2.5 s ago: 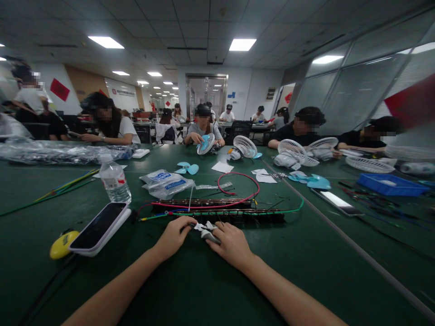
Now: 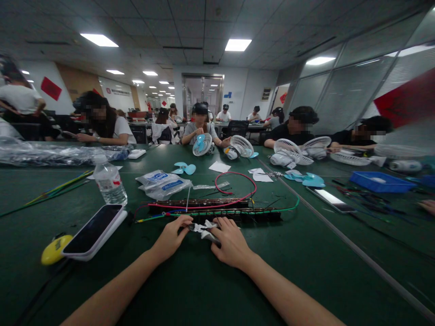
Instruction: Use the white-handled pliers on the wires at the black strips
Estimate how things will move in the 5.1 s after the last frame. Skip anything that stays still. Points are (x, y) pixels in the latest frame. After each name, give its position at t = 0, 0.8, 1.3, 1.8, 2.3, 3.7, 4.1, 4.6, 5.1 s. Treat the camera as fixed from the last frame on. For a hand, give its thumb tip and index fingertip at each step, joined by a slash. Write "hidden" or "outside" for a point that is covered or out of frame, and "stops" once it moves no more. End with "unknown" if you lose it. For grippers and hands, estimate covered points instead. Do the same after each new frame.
left hand: (188, 227)/(193, 220) (188, 227)/(195, 223) (190, 227)/(198, 226) (189, 227)/(197, 224) (189, 227)/(197, 225) (190, 225)/(193, 225) (192, 223)/(193, 223) (190, 224)/(193, 220) (177, 211)/(179, 221)
right hand: (213, 243)/(210, 232) (211, 242)/(213, 235) (211, 242)/(214, 237) (212, 241)/(213, 234) (212, 243)/(214, 239) (214, 240)/(215, 238) (213, 243)/(213, 241) (216, 235)/(214, 230) (215, 236)/(213, 232)

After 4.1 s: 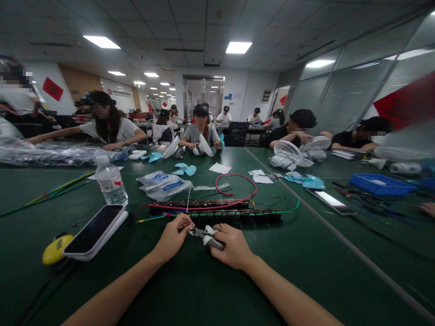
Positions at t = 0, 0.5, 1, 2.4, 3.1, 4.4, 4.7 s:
white-handled cutting pliers: (207, 235) (210, 226) (209, 226) (210, 226) (209, 228) (207, 229) (210, 225)
left hand: (193, 224)/(193, 224) (190, 224)/(193, 221) (178, 212)/(179, 222) (194, 234)/(197, 236) (184, 237)/(183, 243) (199, 284)/(216, 279) (191, 229)/(191, 230)
right hand: (213, 244)/(213, 242) (216, 236)/(214, 231) (215, 237)/(213, 233) (216, 236)/(214, 233) (214, 237)/(213, 234) (213, 239)/(213, 234) (216, 234)/(214, 231)

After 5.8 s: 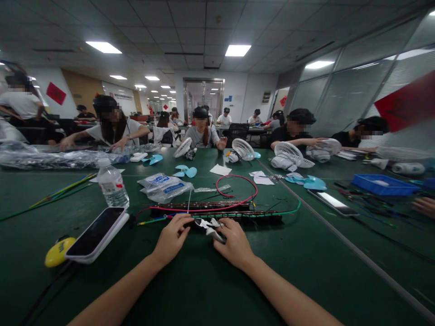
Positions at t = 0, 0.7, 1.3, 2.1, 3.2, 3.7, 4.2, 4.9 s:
left hand: (189, 227)/(195, 221) (191, 227)/(194, 229) stops
right hand: (217, 238)/(215, 234) (216, 243)/(213, 234) (215, 243)/(213, 236) (212, 243)/(215, 239) (211, 243)/(211, 238) (212, 243)/(211, 224) (211, 243)/(212, 228) (211, 242)/(213, 231)

